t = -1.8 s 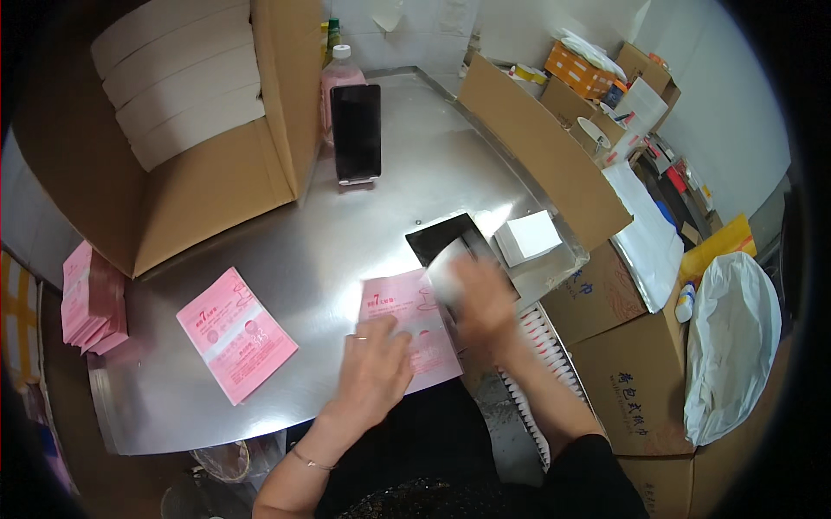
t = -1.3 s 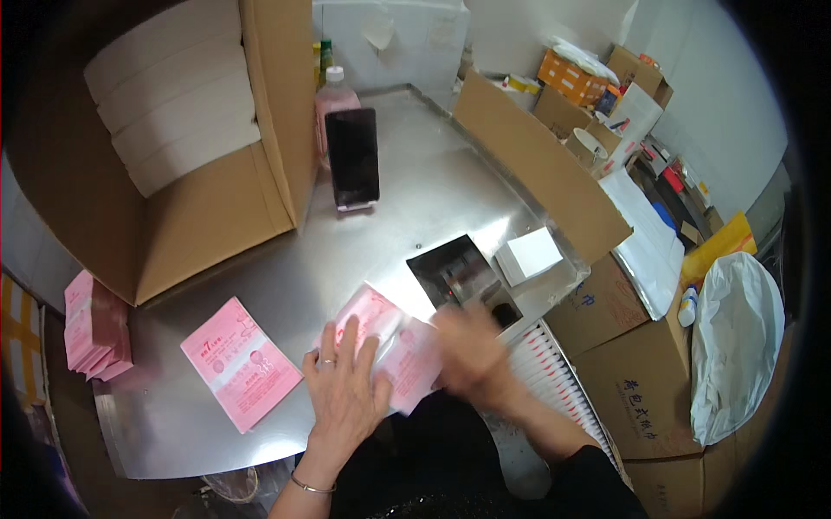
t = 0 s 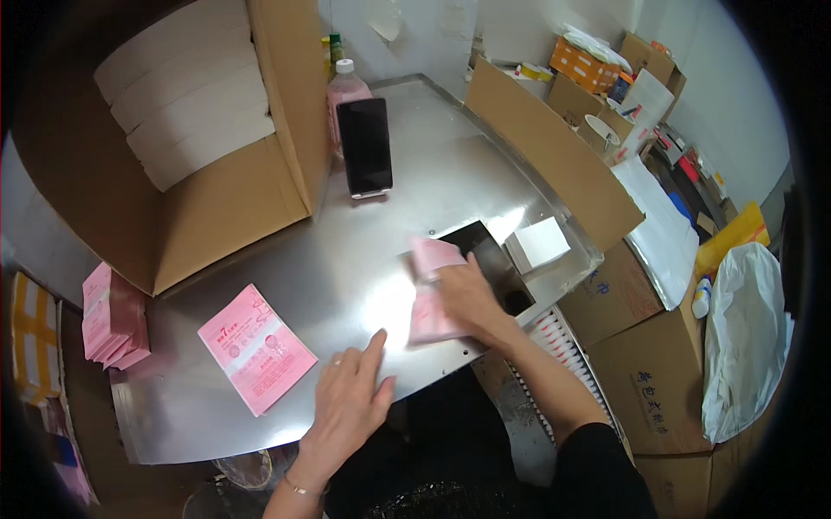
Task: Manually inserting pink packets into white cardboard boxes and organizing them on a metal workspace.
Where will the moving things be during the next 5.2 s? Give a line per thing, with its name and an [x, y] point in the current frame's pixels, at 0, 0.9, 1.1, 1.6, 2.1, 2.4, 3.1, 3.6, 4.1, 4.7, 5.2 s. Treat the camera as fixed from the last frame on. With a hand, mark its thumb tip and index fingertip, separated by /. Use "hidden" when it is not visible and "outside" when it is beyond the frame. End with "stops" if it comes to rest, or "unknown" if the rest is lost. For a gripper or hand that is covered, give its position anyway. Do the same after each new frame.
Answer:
pink plastic tissue wrapper: [436, 288] [510, 302] hidden hidden hidden hidden hidden hidden hidden hidden hidden
pink plastic tissue wrapper: [257, 348] [365, 324] [392, 333] [407, 313] [390, 329] [389, 322] [411, 327] [483, 276] [483, 276] hidden hidden
pink plastic tissue wrapper: hidden [251, 344] [251, 344] [251, 344] [251, 344] [251, 344] [251, 344] [251, 344] [282, 332] [380, 332] [386, 323]
folded white tissues: hidden hidden hidden hidden hidden hidden hidden hidden [534, 232] [396, 370] [379, 325]
left hand: [391, 382]/[391, 337] [371, 363]/[374, 350] [396, 370]/[397, 352] [422, 357]/[398, 308] [416, 357]/[385, 320] [413, 356]/[374, 324] [419, 374]/[406, 316] [297, 391]/[301, 383] [285, 367]/[285, 352] [396, 382]/[381, 340] [399, 359]/[380, 320]
right hand: [432, 289]/[434, 282] [534, 248]/[533, 244] [535, 252]/[534, 231] [399, 334]/[392, 315] [529, 250]/[534, 251] [531, 249]/[533, 250] [411, 327]/[406, 305] [504, 269]/[503, 249] [526, 248]/[528, 248] [405, 392]/[392, 374] [513, 263]/[530, 247]

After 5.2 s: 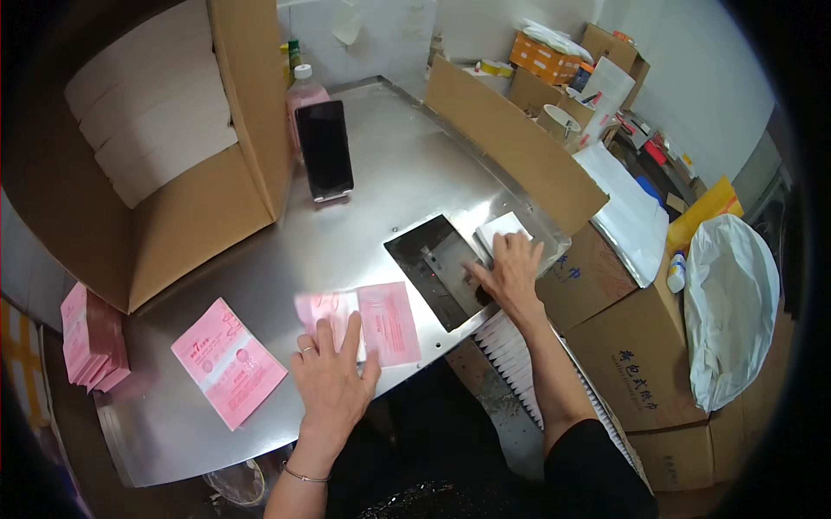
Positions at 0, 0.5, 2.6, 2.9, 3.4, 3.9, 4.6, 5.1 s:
folded white tissues: [351, 327] [373, 365] hidden hidden hidden hidden hidden hidden
thin pile of white tissues: hidden hidden [504, 235] [527, 241] [508, 230] [528, 245] stops
left hand: [374, 359]/[351, 322] [376, 363]/[341, 335] [255, 388]/[239, 352] [234, 383]/[215, 348] [239, 396]/[219, 358] [235, 452]/[225, 415] unknown
right hand: [476, 257]/[492, 240] [488, 253]/[491, 249] [487, 256]/[496, 251] [487, 245]/[502, 245] [496, 248]/[498, 233] [387, 285]/[382, 275] [353, 301]/[350, 299] [354, 309]/[350, 303]

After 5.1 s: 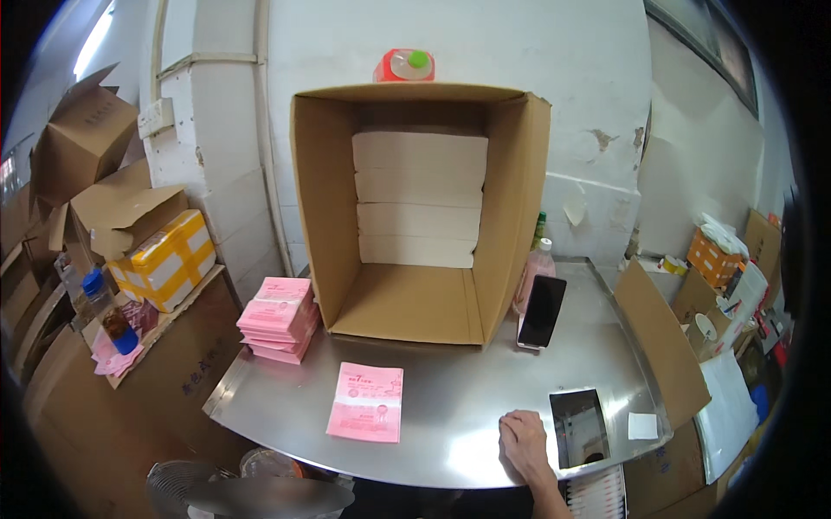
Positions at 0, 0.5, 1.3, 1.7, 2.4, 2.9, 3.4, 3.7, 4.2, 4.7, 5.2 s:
long stack of white tissues: [421, 152] [421, 152] [421, 152] [421, 152] [418, 148] [419, 148] [415, 180] [444, 329] [512, 356] [494, 371] [478, 375]
left hand: outside/[456, 514] [451, 518]/[453, 516] [381, 489]/[402, 478] [391, 228]/[373, 193] [386, 149]/[351, 125] [386, 150]/[361, 128] [354, 201]/[326, 157] [371, 361]/[341, 314] [447, 353]/[420, 316] [432, 410]/[430, 375] [423, 409]/[398, 363]
right hand: [504, 428]/[503, 422] [501, 437]/[502, 427] [490, 380]/[491, 363] [456, 193]/[481, 175] [452, 144]/[477, 145] [451, 150]/[481, 130] [458, 211]/[493, 192] [491, 357]/[528, 328] [572, 355]/[593, 330] [542, 405]/[559, 385] [614, 396]/[629, 380]

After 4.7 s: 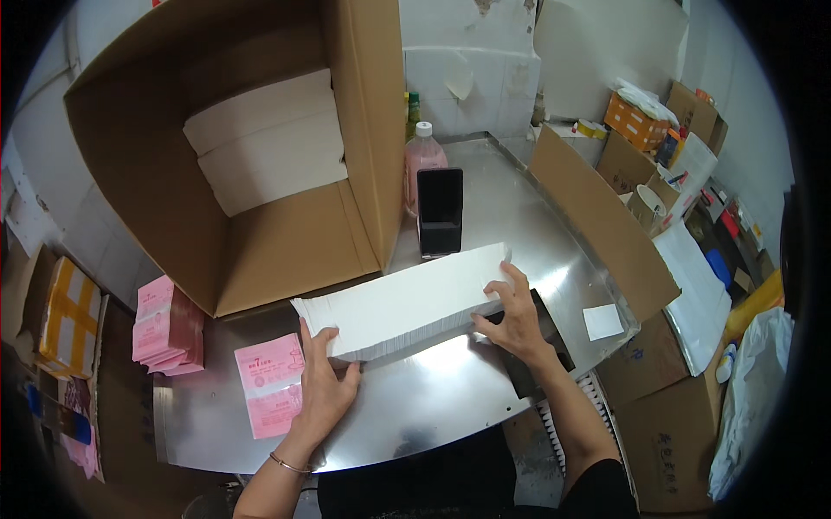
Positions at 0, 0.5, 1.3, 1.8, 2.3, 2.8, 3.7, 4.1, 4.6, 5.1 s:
long stack of white tissues: [403, 304] [386, 313] [381, 318] [365, 328] [362, 322] hidden hidden hidden hidden hidden
block of white tissues: hidden [574, 255] [596, 260] [596, 260] [596, 260] [596, 260] [596, 260] [597, 262] [611, 302] [600, 312]
block of white tissues: hidden hidden hidden [558, 251] [558, 251] [558, 251] [558, 251] [564, 255] [585, 283] [585, 268]
block of white tissues: hidden hidden hidden hidden hidden [522, 233] [521, 250] [532, 251] [550, 264] [568, 237]
block of white tissues: hidden hidden hidden hidden hidden [367, 355] [493, 266] [505, 257] [522, 245] [552, 215]
thin pile of white tissues: [602, 322] [602, 322] [602, 322] [602, 322] [602, 322] [602, 322] [583, 330] [613, 284] [626, 330] [597, 339]
left hand: [353, 366]/[332, 330] [339, 374]/[293, 329] [327, 337]/[296, 301] [326, 319]/[295, 292] [367, 331]/[302, 300] [359, 374]/[327, 309] [483, 260]/[483, 263] [488, 255]/[488, 262] [508, 241]/[505, 249] [531, 241]/[506, 225]
right hand: [476, 321]/[488, 294] [559, 294]/[572, 275] [435, 335]/[447, 308] [478, 336]/[473, 286] [378, 360]/[383, 326] [507, 269]/[502, 250] [577, 346]/[579, 336] [609, 283]/[604, 280] [616, 335]/[610, 332] [596, 347]/[588, 351]

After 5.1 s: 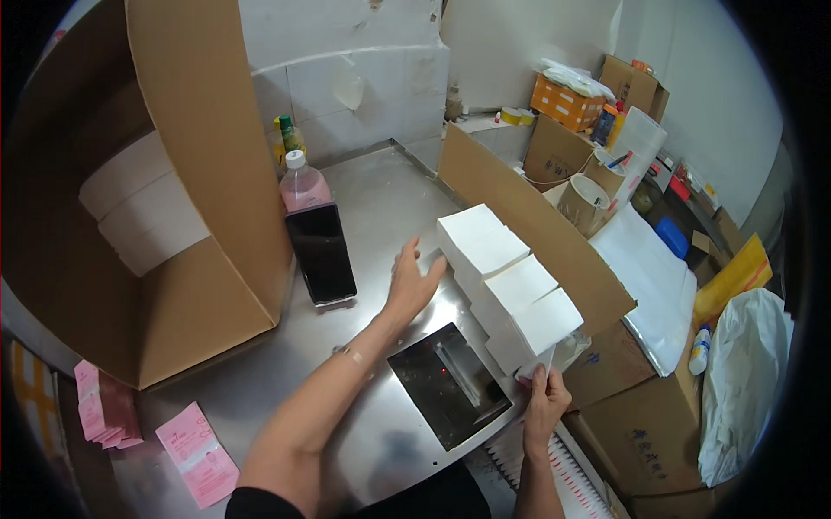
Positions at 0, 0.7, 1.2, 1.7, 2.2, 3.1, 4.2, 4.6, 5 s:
pink plastic tissue wrapper: [197, 454] [197, 454] [204, 450] [341, 457] [349, 443] [376, 448] [377, 448] [379, 447] [368, 448]
block of white tissues: [540, 331] [520, 346] stops
thin pile of white tissues: [539, 363] [543, 310] hidden hidden hidden hidden hidden hidden hidden
folded white tissues: hidden hidden hidden hidden hidden [531, 296] [534, 295] [539, 296] [375, 467]
left hand: [447, 263]/[419, 245] [227, 454]/[204, 429] [207, 456]/[201, 451] [354, 460]/[351, 454] [376, 458]/[352, 427] [385, 469]/[376, 447] [383, 473]/[372, 451] [384, 473]/[372, 453] [368, 478]/[357, 441]
right hand: [541, 368]/[533, 372] [528, 319]/[530, 307] [520, 319]/[526, 312] [526, 325]/[527, 306] [374, 446]/[365, 433] [526, 323]/[524, 298] [528, 313]/[527, 311] [530, 322]/[528, 305] [385, 490]/[368, 474]

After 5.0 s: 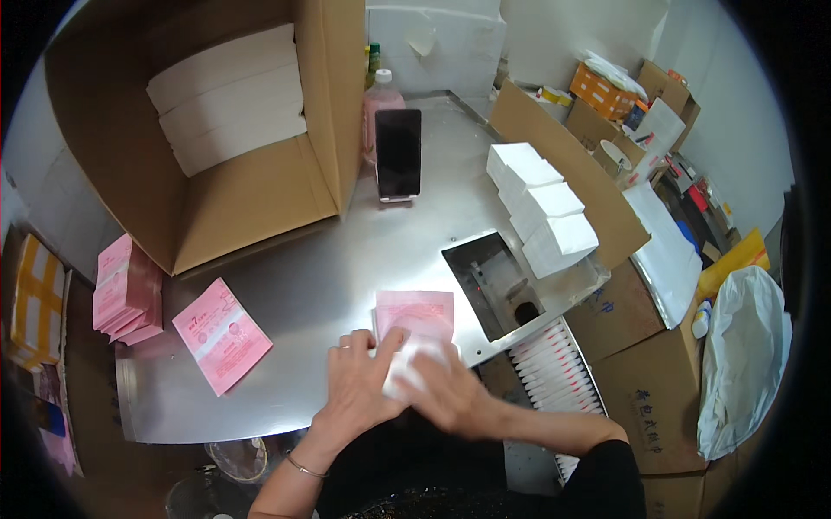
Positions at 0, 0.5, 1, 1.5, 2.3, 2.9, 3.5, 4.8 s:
pink plastic tissue wrapper: [414, 337] [473, 291] [509, 288] hidden hidden hidden hidden hidden
pink plastic tissue wrapper: [221, 335] [221, 335] [229, 330] [414, 333] [400, 335] [405, 332] [460, 288] hidden
pink plastic tissue wrapper: hidden hidden hidden [224, 340] [224, 340] [224, 340] [224, 340] [410, 313]
folded white tissues: hidden hidden [573, 224] [402, 369] [393, 339] [414, 360] hidden hidden
left hand: [406, 375]/[404, 329] [340, 381]/[346, 367] [226, 357]/[225, 349] [410, 381]/[405, 346] [419, 369]/[394, 333] [412, 363]/[385, 332] [377, 384]/[384, 354] [424, 370]/[398, 318]
right hand: [418, 395]/[406, 371] [486, 292]/[484, 293] [557, 238]/[561, 241] [434, 369]/[421, 350] [551, 247]/[558, 242] [563, 249]/[564, 232] [456, 292]/[455, 290] [410, 347]/[408, 330]

